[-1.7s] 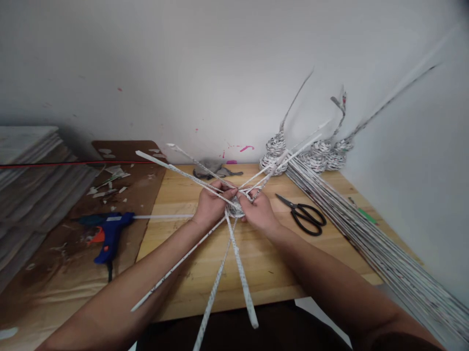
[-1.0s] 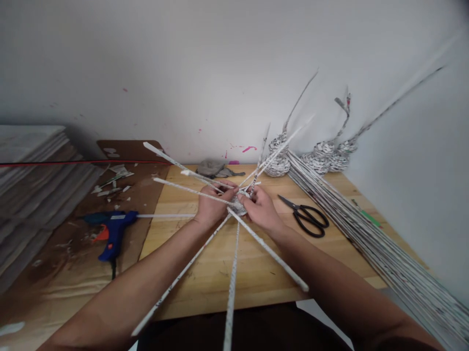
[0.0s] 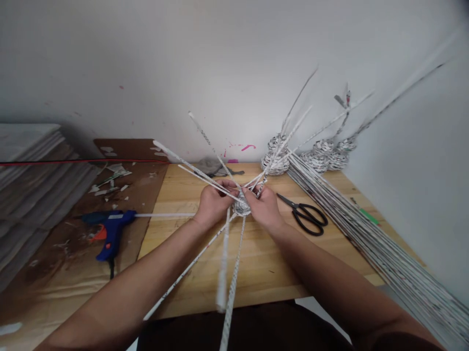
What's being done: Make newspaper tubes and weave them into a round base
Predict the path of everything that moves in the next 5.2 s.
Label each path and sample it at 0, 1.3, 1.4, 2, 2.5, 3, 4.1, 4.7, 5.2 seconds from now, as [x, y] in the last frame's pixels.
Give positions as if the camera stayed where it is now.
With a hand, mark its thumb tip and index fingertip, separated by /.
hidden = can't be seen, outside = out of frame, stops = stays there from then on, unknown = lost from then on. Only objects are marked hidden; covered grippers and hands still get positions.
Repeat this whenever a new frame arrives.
woven newspaper piece with long spokes: [241, 204] [242, 204] [242, 204] [241, 204] [241, 208] [241, 210] [239, 211] [237, 214] [235, 204]
left hand: [242, 192]/[236, 188] [241, 193]/[238, 185] [241, 194]/[238, 185] [240, 190]/[236, 182] [238, 194]/[237, 186] [235, 201]/[236, 191] [238, 193]/[232, 194] [241, 203]/[232, 197] [237, 190]/[225, 191]
right hand: [243, 187]/[242, 190] [243, 188]/[242, 191] [242, 189]/[240, 190] [242, 188]/[241, 193] [236, 193]/[236, 197] [235, 196]/[235, 199] [238, 194]/[241, 204] [236, 197]/[243, 207] [238, 190]/[241, 185]

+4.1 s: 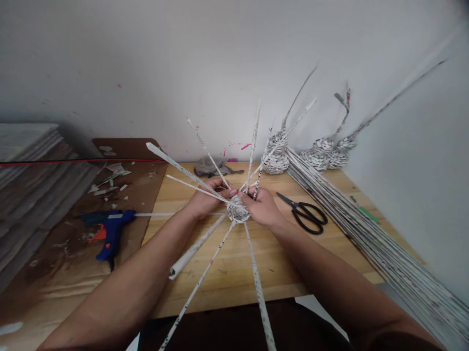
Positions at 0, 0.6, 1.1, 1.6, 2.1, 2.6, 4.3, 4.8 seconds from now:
woven newspaper piece with long spokes: [238, 210] [237, 212] [235, 203] [236, 198] [237, 203] [238, 205] [244, 206] [241, 201]
left hand: [238, 192]/[231, 192] [240, 202]/[231, 196] [237, 189]/[225, 189] [235, 184]/[224, 184] [240, 189]/[232, 187] [241, 191]/[234, 188] [246, 193]/[237, 191] [242, 188]/[235, 187]
right hand: [237, 193]/[240, 203] [236, 196]/[242, 206] [237, 189]/[240, 184] [238, 192]/[237, 188] [241, 187]/[239, 190] [239, 189]/[242, 188] [247, 181]/[249, 191] unknown

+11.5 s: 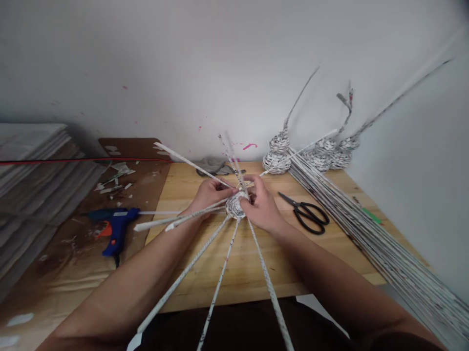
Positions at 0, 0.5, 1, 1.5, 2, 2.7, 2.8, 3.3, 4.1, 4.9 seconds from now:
right hand: [242, 199]/[242, 180] [244, 197]/[245, 184] [244, 197]/[244, 186] [246, 195]/[246, 187] [245, 192]/[249, 190] [246, 187]/[250, 182] [245, 187]/[250, 184] [245, 188]/[248, 188] [244, 190]/[248, 189] [245, 195]/[247, 189]

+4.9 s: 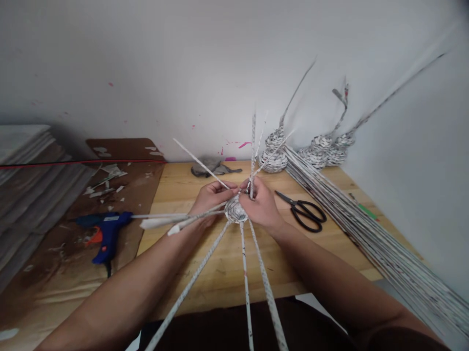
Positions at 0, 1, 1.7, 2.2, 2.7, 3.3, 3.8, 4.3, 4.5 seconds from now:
woven newspaper piece with long spokes: [236, 210] [236, 206] [230, 201] [230, 200] [229, 201] [228, 204] [231, 203] [228, 203] [224, 199]
right hand: [242, 195]/[243, 189] [235, 196]/[235, 201] [231, 195]/[234, 194] [241, 189]/[236, 187] [239, 191]/[234, 188] [237, 192]/[242, 198] [240, 194]/[243, 198] [240, 192]/[242, 196] [240, 188]/[239, 190]

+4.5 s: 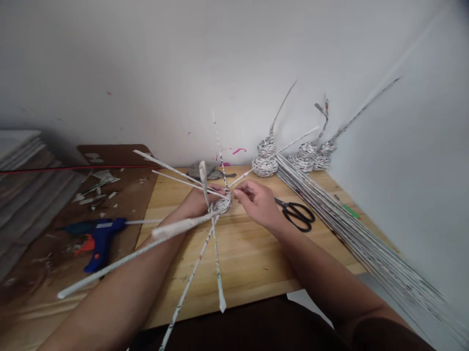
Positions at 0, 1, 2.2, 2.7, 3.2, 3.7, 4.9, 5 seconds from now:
woven newspaper piece with long spokes: [221, 203] [225, 205] [230, 206] [230, 204] [220, 197] [218, 194] [223, 199] [223, 199]
left hand: [230, 194]/[227, 194] [232, 192]/[229, 191] [233, 192]/[230, 190] [236, 194]/[231, 193] [229, 186]/[223, 186] [226, 183]/[220, 183] [228, 183]/[224, 181] [228, 183]/[224, 181]
right hand: [235, 192]/[235, 194] [238, 193]/[235, 195] [239, 193]/[241, 197] [239, 194]/[240, 198] [260, 175]/[263, 182] [296, 171]/[296, 172] [279, 210]/[276, 208] [278, 209]/[276, 207]

